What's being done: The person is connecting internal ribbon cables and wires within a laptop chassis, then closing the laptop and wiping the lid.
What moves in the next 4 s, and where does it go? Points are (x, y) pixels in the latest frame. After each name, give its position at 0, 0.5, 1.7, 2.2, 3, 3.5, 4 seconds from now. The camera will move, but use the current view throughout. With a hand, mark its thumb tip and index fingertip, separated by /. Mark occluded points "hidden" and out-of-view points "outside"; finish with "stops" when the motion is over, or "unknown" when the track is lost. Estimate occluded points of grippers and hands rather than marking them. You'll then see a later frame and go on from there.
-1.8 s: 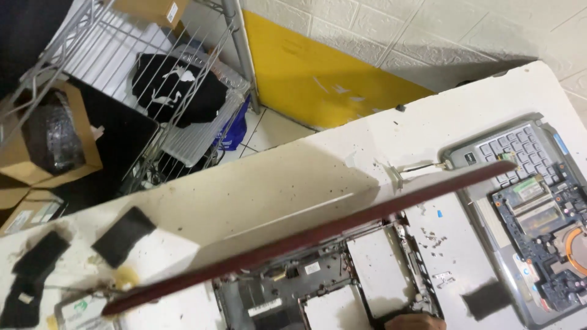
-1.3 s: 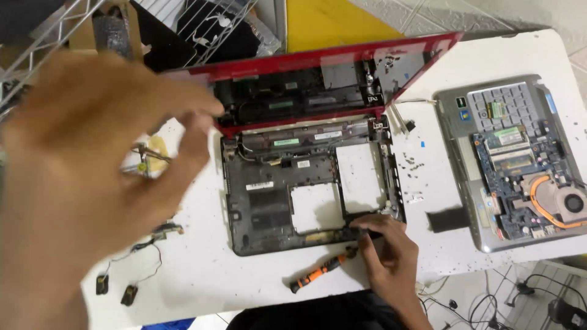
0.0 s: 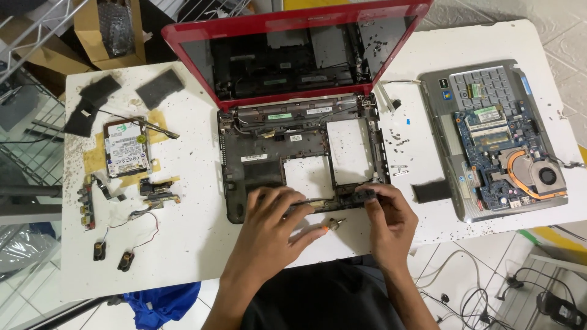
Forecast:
small black wiping pad: (365, 195) (346, 195) (360, 195) (355, 193) (347, 184) (343, 187) (338, 190)
left hand: (325, 233)/(311, 209) (315, 240)/(306, 217) (267, 208)/(271, 183) unknown
right hand: (370, 195)/(364, 188) (353, 195)/(347, 189) (362, 194)/(351, 188) (354, 193)/(348, 186) (348, 185)/(345, 177) (333, 193)/(338, 179) (332, 195)/(337, 184)

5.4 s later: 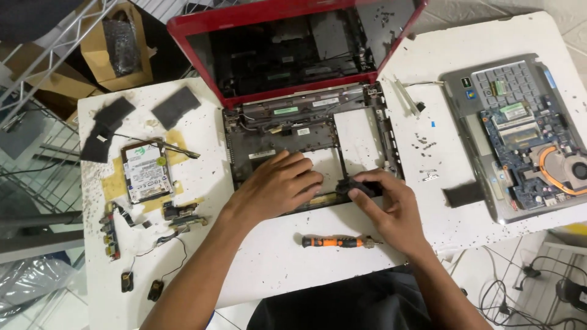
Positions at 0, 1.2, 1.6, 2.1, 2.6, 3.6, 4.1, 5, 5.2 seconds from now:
red Toshiba laptop: (305, 105) (297, 126) (302, 152) (299, 149) (295, 157) (299, 145) stops
small black wiping pad: (356, 188) (344, 188) (354, 195) (363, 218) (416, 191) (409, 171) (406, 167) stops
left hand: (322, 187)/(314, 183) (253, 87)/(252, 80) (266, 153)/(276, 145) (287, 201)/(291, 197) (294, 214)/(292, 205) (291, 208)/(260, 179) (292, 205)/(259, 172) (298, 205)/(261, 171) (298, 206)/(261, 171)
right hand: (352, 193)/(352, 181) (348, 189)/(347, 185) (354, 189)/(361, 192) (361, 215)/(370, 217) (415, 181)/(413, 183) (382, 164)/(387, 159) (378, 158)/(387, 151) (373, 162)/(388, 150) (373, 163)/(387, 152)

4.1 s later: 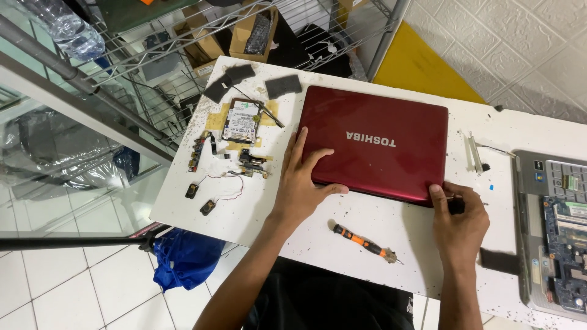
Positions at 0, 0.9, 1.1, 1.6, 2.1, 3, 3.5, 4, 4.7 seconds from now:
small black wiping pad: (455, 204) (451, 203) (452, 203) (450, 203) (451, 203) (460, 209) (453, 166) hidden hidden
left hand: (347, 188)/(333, 152) (349, 193)/(334, 153) (349, 194)/(333, 153) (349, 194)/(333, 150) (348, 194)/(330, 146) (344, 179)/(326, 150) (335, 169)/(326, 151) (318, 161)/(322, 146) (309, 158)/(317, 140)
right hand: (434, 186)/(443, 186) (428, 186)/(444, 183) (428, 187)/(444, 184) (426, 188)/(440, 187) (427, 188)/(442, 188) (462, 201)/(470, 191) (450, 167)/(448, 157) (402, 182)/(384, 163) (409, 150)/(396, 136)

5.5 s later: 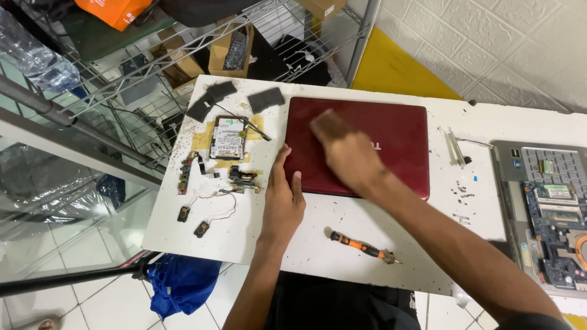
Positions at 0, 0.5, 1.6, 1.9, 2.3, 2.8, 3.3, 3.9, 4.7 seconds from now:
small black wiping pad: hidden hidden (296, 101) (298, 104) (317, 123) (324, 104) (369, 96) (393, 100) (420, 100)
left hand: (295, 172)/(287, 146) (295, 174)/(279, 150) (320, 174)/(315, 158) (321, 173)/(315, 159) (322, 174)/(314, 157) (321, 174)/(313, 158) (321, 175)/(313, 160) (323, 174)/(313, 159) (324, 175)/(318, 157)
right hand: (326, 145)/(316, 130) (319, 101)/(305, 90) (307, 117)/(287, 112) (307, 116)/(290, 111) (326, 138)/(307, 133) (327, 126)/(312, 115) (369, 121)/(355, 107) (397, 122)/(381, 109) (427, 124)/(410, 102)

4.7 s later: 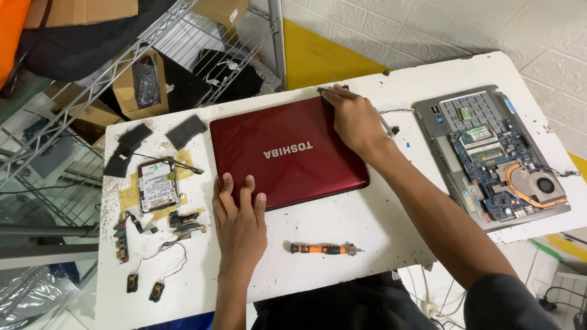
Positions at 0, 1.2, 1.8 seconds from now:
small black wiping pad: (334, 90) (323, 230) (297, 239)
left hand: (260, 197)/(252, 179) (332, 237)/(303, 193) (276, 240)/(280, 190)
right hand: (348, 111)/(326, 94) (344, 226)/(337, 214) (320, 252)/(320, 257)

